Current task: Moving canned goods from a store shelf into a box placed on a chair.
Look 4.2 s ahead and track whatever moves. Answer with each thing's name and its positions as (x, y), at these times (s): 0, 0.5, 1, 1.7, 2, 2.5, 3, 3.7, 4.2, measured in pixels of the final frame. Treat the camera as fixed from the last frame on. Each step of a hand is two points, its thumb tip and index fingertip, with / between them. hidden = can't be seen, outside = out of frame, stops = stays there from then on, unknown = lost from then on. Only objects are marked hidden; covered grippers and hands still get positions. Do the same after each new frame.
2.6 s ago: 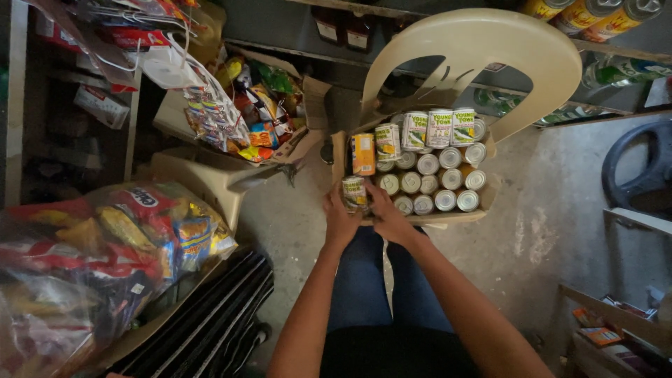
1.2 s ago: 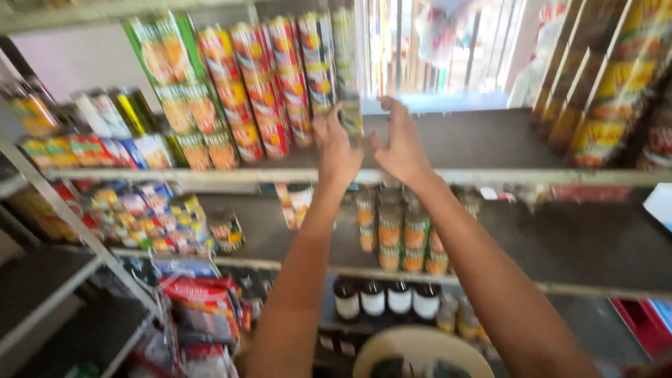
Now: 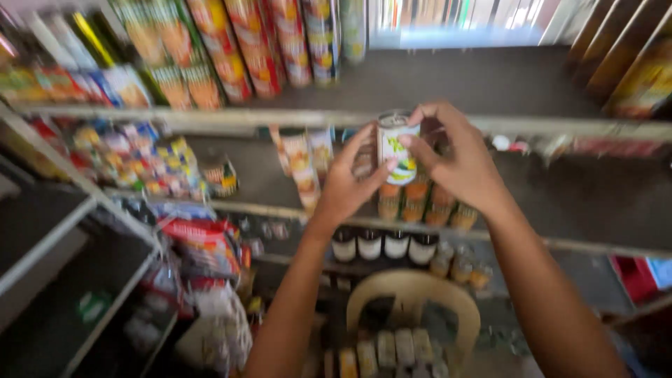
white and yellow Young's Town can: (398, 149) (389, 350) outside outside hidden hidden hidden hidden outside
black Family's sardine can: outside outside outside outside outside outside outside outside (415, 259)
left hand: (393, 164)/(373, 122) (383, 355)/(383, 332) outside/(351, 377) outside/(346, 375) (384, 363)/(373, 333) (406, 127)/(396, 82) (368, 88)/(316, 32) (345, 76)/(309, 31) (356, 213)/(344, 191)
right hand: (403, 143)/(413, 122) outside/(388, 322) outside/(375, 374) outside/(383, 367) (388, 365)/(394, 329) (422, 141)/(437, 99) (333, 1)/outside outside (411, 279)/(424, 225)

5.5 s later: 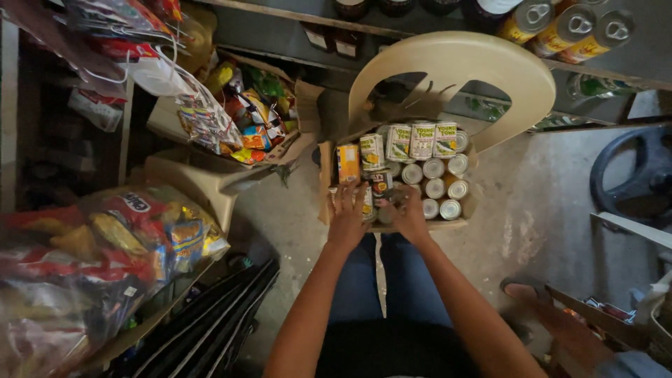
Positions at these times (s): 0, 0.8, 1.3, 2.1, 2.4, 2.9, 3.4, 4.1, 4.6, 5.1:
black Family's sardine can: hidden hidden hidden hidden outside (418, 204) (394, 187) hidden hidden hidden

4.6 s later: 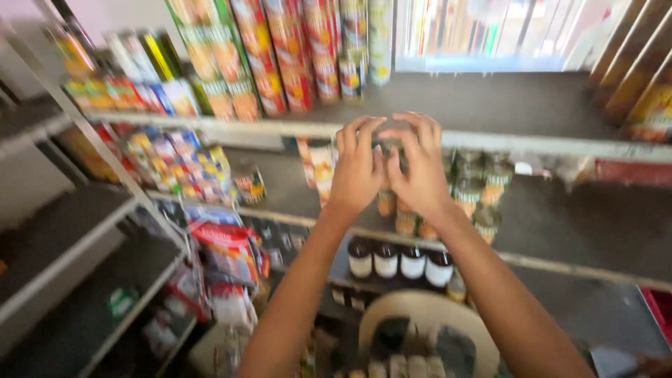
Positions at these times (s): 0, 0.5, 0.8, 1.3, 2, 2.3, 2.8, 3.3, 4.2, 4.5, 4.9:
black Family's sardine can: (352, 77) (352, 77) (346, 74) (380, 121) outside outside outside stops
left hand: (378, 150)/(381, 118) (361, 108)/(330, 84) (364, 115)/(326, 85) (396, 141)/(372, 106) outside outside outside outside (384, 112)/(353, 72) (383, 118)/(348, 78) (380, 118)/(340, 81)
right hand: (393, 154)/(386, 135) (355, 87)/(348, 52) (346, 92)/(354, 72) (397, 150)/(400, 97) outside/(444, 367) outside outside outside (387, 78)/(400, 35) (345, 24)/outside (315, 13)/outside

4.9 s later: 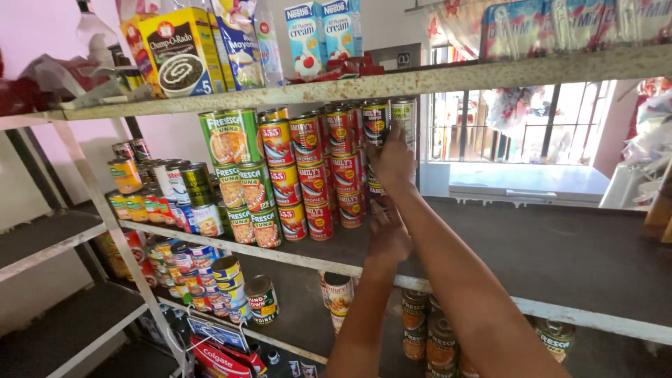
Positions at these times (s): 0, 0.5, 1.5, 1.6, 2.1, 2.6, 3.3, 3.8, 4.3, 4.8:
black Family's sardine can: (376, 122) (380, 123) (483, 206) (516, 275) outside outside outside stops
black Family's sardine can: (373, 160) (377, 162) (448, 224) (448, 224) (448, 224) (448, 224) (448, 224) (448, 224) (448, 224) (447, 217)
left hand: (423, 232)/(385, 197) (420, 231)/(380, 196) (409, 210)/(399, 174) (405, 219)/(407, 189) outside outside outside outside/(475, 374) (453, 236)/(419, 199) (453, 224)/(425, 195)
right hand: (367, 145)/(398, 118) (372, 147)/(399, 120) (462, 235)/(494, 199) (492, 309)/(521, 263) outside outside outside outside (456, 239)/(476, 197) (444, 257)/(489, 188)

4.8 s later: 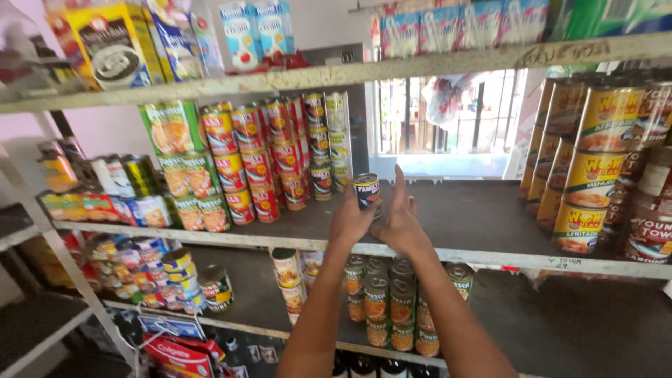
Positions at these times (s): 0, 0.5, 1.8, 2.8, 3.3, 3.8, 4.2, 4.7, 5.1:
black Family's sardine can: (366, 192) (366, 252) outside outside outside outside stops
left hand: (378, 201)/(355, 178) (370, 252)/(355, 233) outside outside outside outside outside outside outside
right hand: (370, 230)/(402, 167) (361, 291)/(401, 220) outside outside outside outside outside outside outside

